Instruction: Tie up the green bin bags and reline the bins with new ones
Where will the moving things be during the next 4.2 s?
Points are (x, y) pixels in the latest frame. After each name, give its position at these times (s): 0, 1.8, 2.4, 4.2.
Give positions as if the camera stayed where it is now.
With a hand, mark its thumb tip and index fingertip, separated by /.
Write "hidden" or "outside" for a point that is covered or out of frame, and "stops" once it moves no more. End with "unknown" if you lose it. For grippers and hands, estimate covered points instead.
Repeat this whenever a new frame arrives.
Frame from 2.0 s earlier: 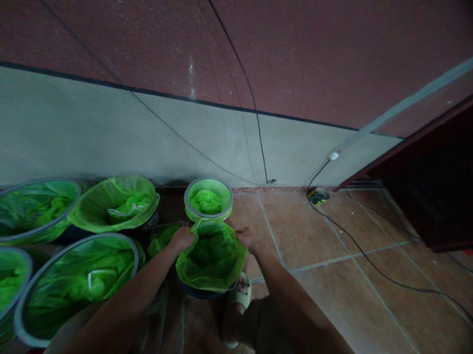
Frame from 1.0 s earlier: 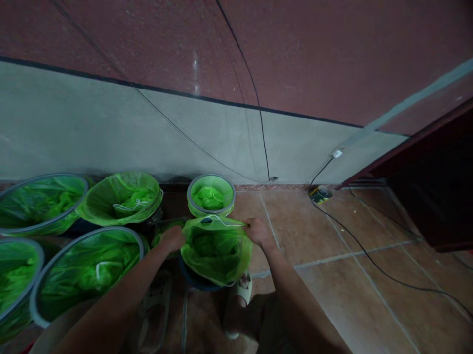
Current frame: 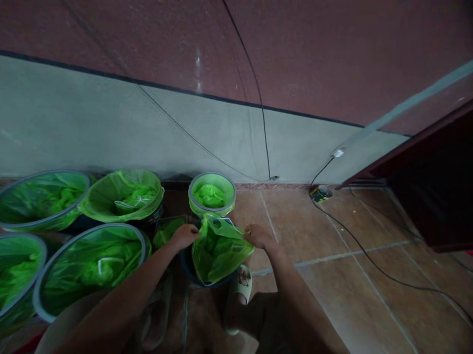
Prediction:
left hand: (198, 235)/(199, 237) (210, 220)/(212, 206) (214, 225)/(218, 216) (220, 232)/(224, 233)

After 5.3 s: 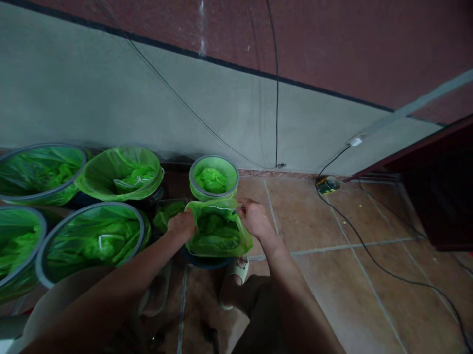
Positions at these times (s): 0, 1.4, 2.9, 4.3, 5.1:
green bin bag with white drawstring: (218, 231) (211, 233) (212, 232) (211, 239) (213, 236)
left hand: (197, 229)/(191, 220) (212, 218)/(221, 207) (206, 204)/(207, 211) (226, 220)/(227, 229) (220, 212)/(217, 224)
right hand: (238, 210)/(234, 205) (237, 198)/(231, 199) (231, 214)/(233, 208) (232, 195)/(228, 199) (234, 213)/(234, 217)

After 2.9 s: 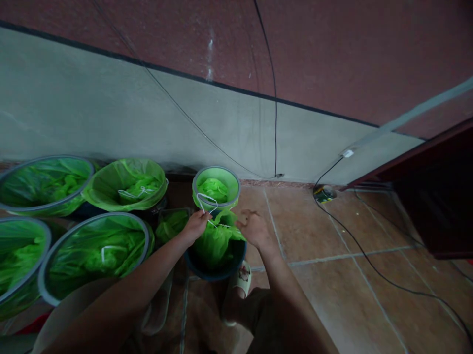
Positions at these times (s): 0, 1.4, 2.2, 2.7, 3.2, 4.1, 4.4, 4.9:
green bin bag with white drawstring: (217, 241) (219, 248) (219, 245) (218, 243) (219, 252) (220, 243) stops
left hand: (211, 214)/(212, 220) (233, 229)/(233, 238) (226, 221)/(222, 233) (225, 222)/(223, 224) (230, 231)/(230, 231) (217, 224)/(217, 227) (215, 226)/(215, 230) (217, 211)/(210, 220)
right hand: (236, 223)/(237, 217) (238, 205)/(234, 208) (239, 222)/(239, 226) (233, 227)/(233, 230) (225, 219)/(222, 222) (238, 216)/(233, 216) (256, 212)/(253, 213) (249, 202)/(248, 204)

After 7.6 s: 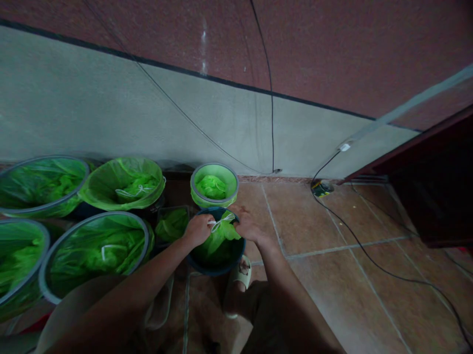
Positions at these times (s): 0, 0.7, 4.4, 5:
empty green bin bag: hidden hidden (140, 178) (172, 182)
left hand: (212, 224)/(215, 227) (215, 221)/(218, 222) (120, 165)/(128, 162) (141, 175)/(150, 176)
right hand: (232, 224)/(227, 212) (235, 207)/(231, 197) (189, 184)/(198, 175) (205, 196)/(200, 195)

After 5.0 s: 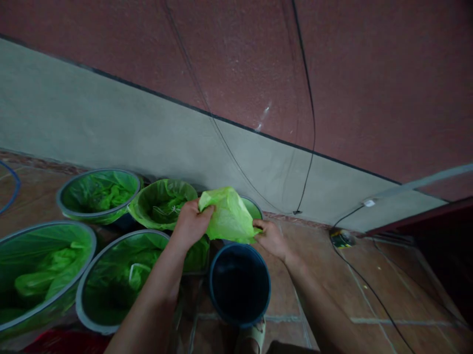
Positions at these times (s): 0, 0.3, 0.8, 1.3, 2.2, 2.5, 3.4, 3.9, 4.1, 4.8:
empty green bin bag: (229, 216) (246, 248) (263, 283) (273, 284) (262, 309) (263, 299) (268, 273) (271, 273) (270, 270) (279, 270)
left hand: (213, 209)/(216, 210) (201, 211)/(208, 199) (254, 243)/(266, 235) (258, 255)/(266, 246) (268, 266)/(271, 258) (257, 258)/(262, 251) (247, 247)/(255, 247) (240, 237)/(243, 233) (237, 236)/(239, 233) (257, 256)/(265, 255)
right hand: (252, 235)/(246, 232) (288, 275)/(284, 269) (276, 269)/(271, 256) (296, 260)/(290, 259) (277, 268)/(273, 261) (276, 266)/(270, 263) (286, 262)/(288, 246) (308, 258)/(300, 251) (313, 259)/(306, 252) (284, 259)/(276, 253)

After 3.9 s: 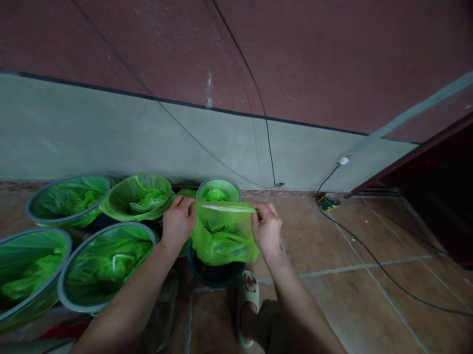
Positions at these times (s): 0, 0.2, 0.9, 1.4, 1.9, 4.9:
empty green bin bag: (223, 233) (225, 232) (229, 229) (224, 234) (211, 241) outside
left hand: (191, 208)/(196, 205) (190, 208)/(193, 206) (210, 221)/(215, 219) (187, 212)/(193, 206) (191, 216)/(197, 209) outside
right hand: (257, 214)/(250, 210) (264, 215)/(258, 210) (233, 219)/(227, 216) (263, 210)/(260, 208) (225, 227)/(226, 213) unknown

